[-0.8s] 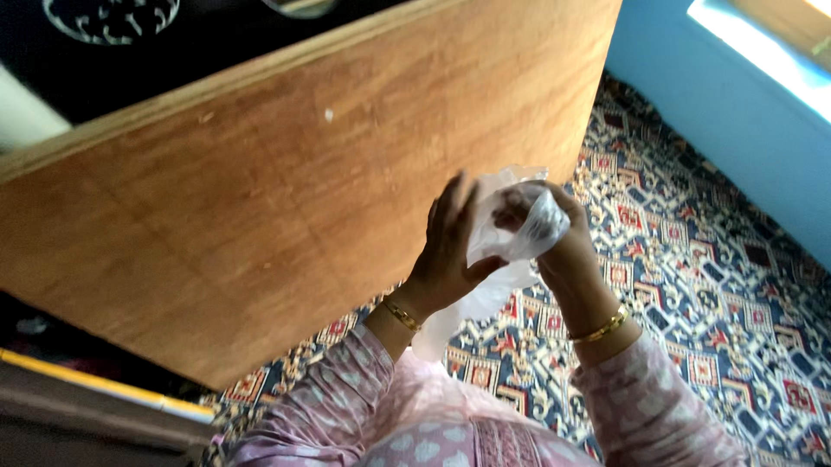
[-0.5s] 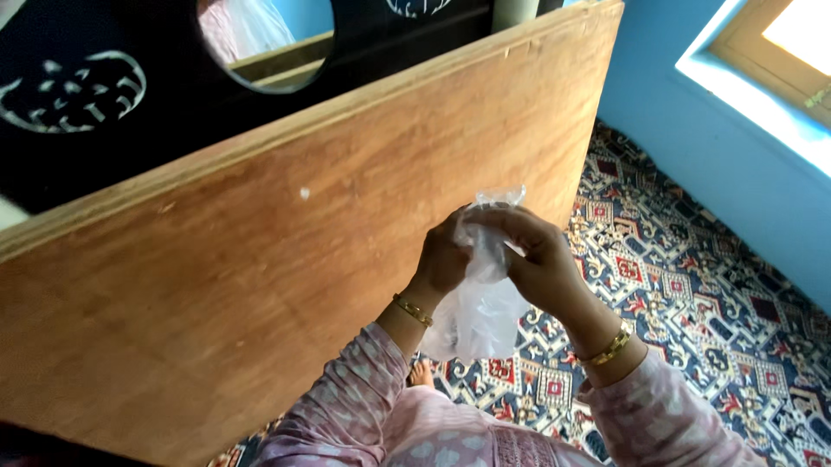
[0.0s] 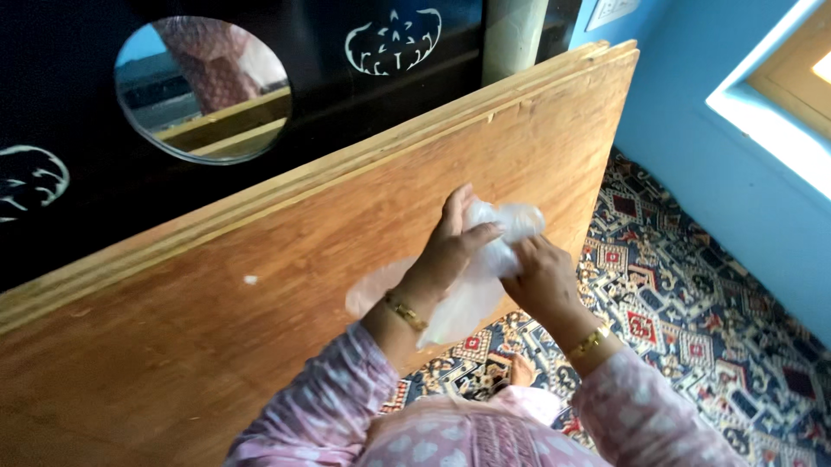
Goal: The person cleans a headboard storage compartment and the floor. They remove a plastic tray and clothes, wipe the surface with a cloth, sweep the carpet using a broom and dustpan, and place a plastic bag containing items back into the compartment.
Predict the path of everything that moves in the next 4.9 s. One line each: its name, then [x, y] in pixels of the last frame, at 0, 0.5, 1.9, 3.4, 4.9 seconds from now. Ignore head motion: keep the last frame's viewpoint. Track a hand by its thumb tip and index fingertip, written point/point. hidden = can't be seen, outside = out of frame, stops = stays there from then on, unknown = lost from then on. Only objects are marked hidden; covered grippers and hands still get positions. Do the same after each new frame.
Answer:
translucent plastic bag with items: [470, 275] [535, 184] [467, 38] [460, 50] [494, 157]
large plywood sheets: [325, 279] [325, 279] [483, 191] [566, 211] [566, 211]
dark padded compartment door: hidden hidden [525, 123] [501, 182] [526, 184]
left hand: [497, 227]/[477, 189] [536, 193]/[502, 125] [435, 14]/[419, 4] [441, 63]/[414, 59] [508, 165]/[496, 178]
right hand: [498, 263]/[503, 239] [507, 133]/[483, 150] [529, 169]/[543, 144] [519, 175]/[515, 152] [552, 199]/[543, 184]

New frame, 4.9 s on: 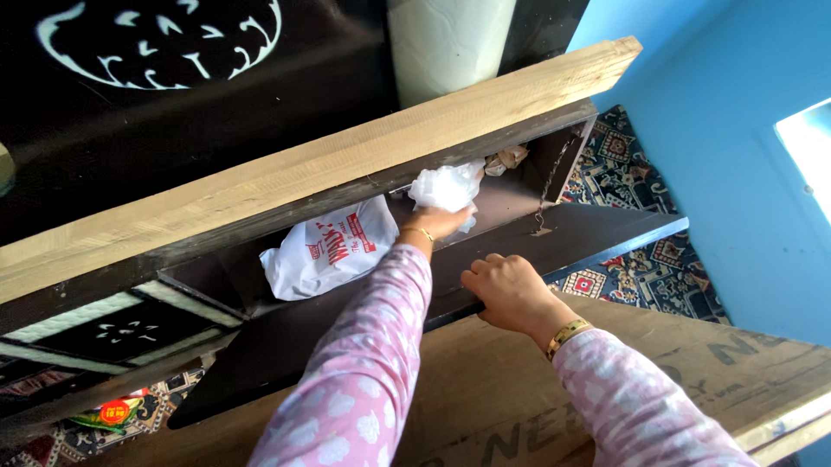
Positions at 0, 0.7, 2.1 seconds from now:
translucent plastic bag with items: [447, 191] [425, 194] hidden
large plywood sheets: [500, 396] [500, 396] [356, 406]
dark padded compartment door: [448, 288] [422, 247] [401, 257]
left hand: [462, 206]/[449, 214] [375, 208]/[373, 193] [347, 302]/[316, 317]
right hand: [483, 311]/[476, 286] [442, 223]/[445, 201] [407, 382]/[420, 344]

